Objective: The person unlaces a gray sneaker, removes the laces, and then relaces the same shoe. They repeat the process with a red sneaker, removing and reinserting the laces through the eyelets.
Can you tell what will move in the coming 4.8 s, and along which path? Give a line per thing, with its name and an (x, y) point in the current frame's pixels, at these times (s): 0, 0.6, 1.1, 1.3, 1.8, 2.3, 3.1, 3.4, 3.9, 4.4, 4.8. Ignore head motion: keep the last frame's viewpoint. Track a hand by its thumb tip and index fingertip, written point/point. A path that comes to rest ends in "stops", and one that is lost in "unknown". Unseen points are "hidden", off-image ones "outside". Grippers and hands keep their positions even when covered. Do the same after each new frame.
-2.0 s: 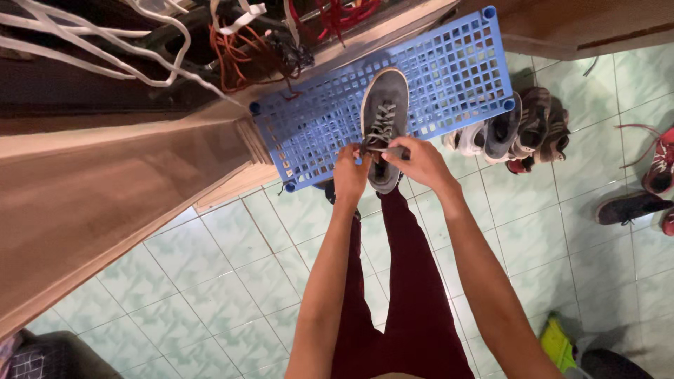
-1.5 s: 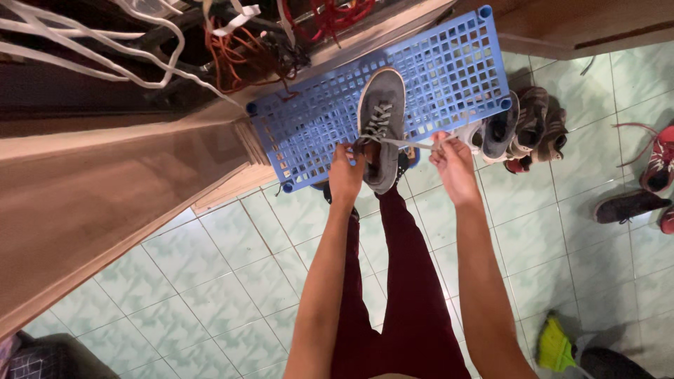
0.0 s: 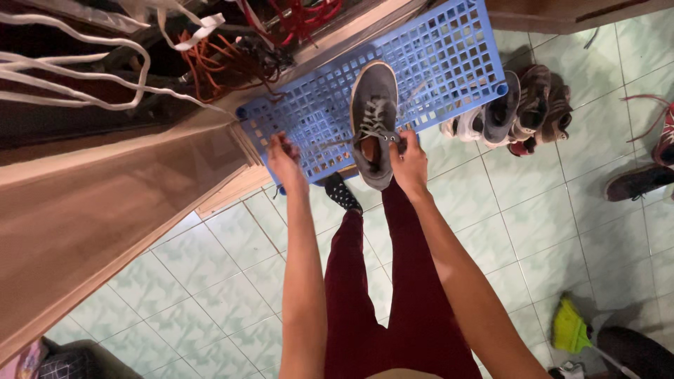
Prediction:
left hand: (273, 138)/(283, 135) (350, 144)/(350, 142) (352, 146)/(348, 138) (351, 147)/(346, 140) (353, 147)/(349, 138) (357, 144)/(355, 131) (323, 131)/(325, 128) (291, 143)/(293, 139) (284, 155)/(288, 155) (359, 144)/(351, 140) (360, 149)/(353, 149)
right hand: (390, 142)/(399, 136) (378, 145)/(367, 128) (383, 146)/(383, 138) (411, 135)/(409, 127) (406, 130)/(399, 138) (416, 116)/(405, 116) (387, 143)/(397, 131) (390, 143)/(400, 129) (387, 148)/(387, 126) (368, 144)/(372, 134) (371, 147)/(376, 143)

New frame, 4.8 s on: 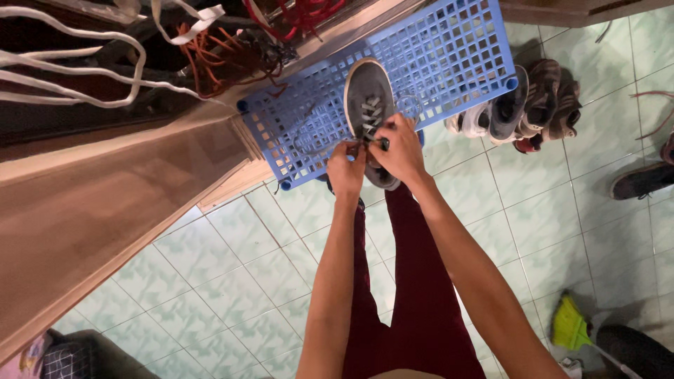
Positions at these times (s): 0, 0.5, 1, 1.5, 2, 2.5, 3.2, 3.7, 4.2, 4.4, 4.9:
gray shoelace: (372, 120) (380, 123) (381, 127) (377, 125) (379, 125) (383, 119) (380, 118) (387, 123) (373, 120) (378, 124) (381, 119)
right hand: (374, 144)/(379, 139) (386, 149)/(390, 153) (392, 162)/(388, 170) (400, 164)/(393, 173) (425, 152)/(397, 148) (407, 148)/(386, 149) (376, 143)/(384, 134) (417, 122)/(419, 120) (372, 145)/(373, 142) (406, 123)/(402, 124) (411, 119)/(426, 98)

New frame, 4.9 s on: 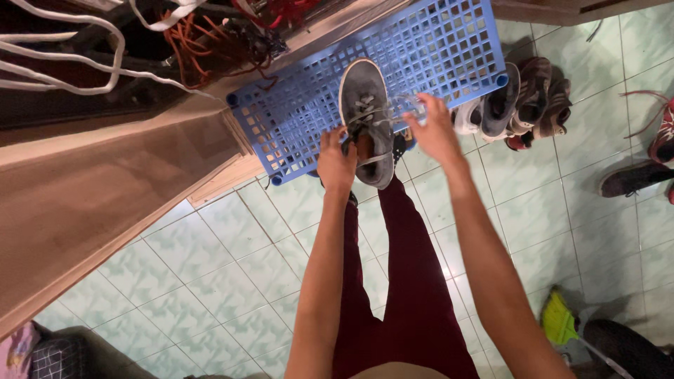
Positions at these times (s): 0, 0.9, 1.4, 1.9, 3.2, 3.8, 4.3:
gray shoelace: (374, 115) (367, 114) (359, 116) (366, 112) (372, 121) (374, 125) (382, 125)
left hand: (352, 143)/(345, 128) (330, 120)/(340, 127) (308, 137)/(298, 133) (347, 126)/(345, 123) (351, 137)/(347, 133) stops
right hand: (404, 114)/(420, 93) (393, 133)/(399, 126) (390, 135)/(396, 127) (386, 134)/(391, 132) (388, 132)/(391, 130) (386, 143)/(384, 145) (444, 112)/(446, 131)

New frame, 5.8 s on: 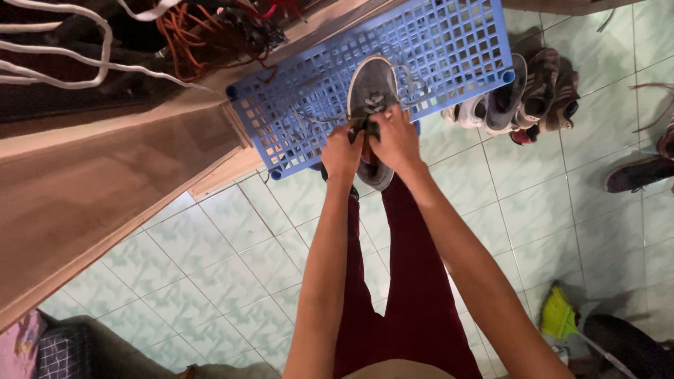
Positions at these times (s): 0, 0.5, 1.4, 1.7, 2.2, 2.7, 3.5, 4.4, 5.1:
gray shoelace: (376, 106) (375, 107) (384, 111) (385, 114) (398, 112) (387, 97) (371, 108) (357, 115) (367, 109)
left hand: (361, 132)/(353, 127) (358, 133)/(355, 129) (353, 128)/(350, 123) (353, 126)/(349, 121) (354, 127)/(349, 121) (363, 120)/(359, 112) (346, 116)/(350, 117) (279, 138)/(284, 140) (349, 124)/(348, 122)
right hand: (373, 138)/(374, 121) (370, 134)/(369, 116) (436, 115)/(436, 130) (493, 120)/(474, 144) (503, 100)/(483, 100) (373, 128)/(381, 107) (379, 127)/(385, 122) (388, 126)/(390, 119) (388, 122)/(389, 116)

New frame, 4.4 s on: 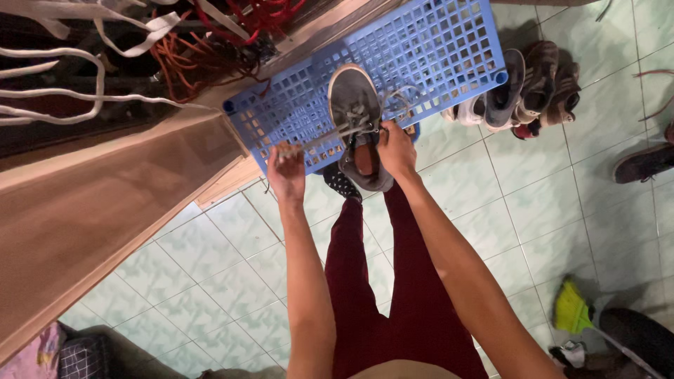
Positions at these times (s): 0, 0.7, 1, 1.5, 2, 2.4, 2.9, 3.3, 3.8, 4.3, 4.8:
gray shoelace: (352, 124) (360, 118) (354, 122) (358, 114) (358, 120) (357, 119) (376, 119) (375, 120) (360, 118) (376, 121) (371, 112)
left hand: (276, 150)/(281, 151) (344, 133)/(343, 131) (264, 168)/(261, 170) (352, 142)/(338, 131) (351, 141)/(350, 136) (348, 145)/(346, 139) (350, 149)/(348, 138) (345, 150)/(344, 141) stops
right hand: (383, 133)/(384, 127) (383, 130)/(384, 123) (384, 128)/(385, 123) (370, 139)/(358, 117) (360, 129)/(360, 116) (357, 139)/(362, 128) (405, 108)/(395, 113) (406, 107)/(406, 107) (361, 137)/(357, 131) (416, 112)/(410, 117) (359, 138)/(356, 121)

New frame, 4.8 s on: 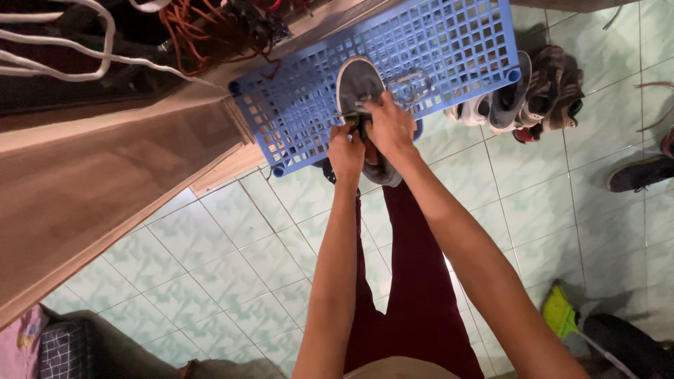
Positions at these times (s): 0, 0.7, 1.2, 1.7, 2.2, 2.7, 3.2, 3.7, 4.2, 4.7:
gray shoelace: (383, 99) (401, 105) (392, 102) (370, 109) (356, 116) (377, 108) (341, 116) (361, 106) (354, 105) (346, 108)
left hand: (355, 131)/(353, 123) (356, 131)/(353, 118) (360, 115)/(357, 106) (331, 113)/(328, 111) (284, 125)/(280, 116) (368, 121)/(365, 118) (273, 144)/(260, 150) (366, 124)/(354, 117) (358, 125)/(355, 123) (368, 135)/(356, 120)
right hand: (369, 125)/(368, 108) (440, 93)/(438, 89) (371, 142)/(385, 128) (399, 136)/(408, 128) (401, 135)/(411, 128) (395, 137)/(402, 132) (399, 135)/(405, 135) (376, 127)/(394, 105) (364, 120)/(365, 99) (369, 114)/(373, 108)

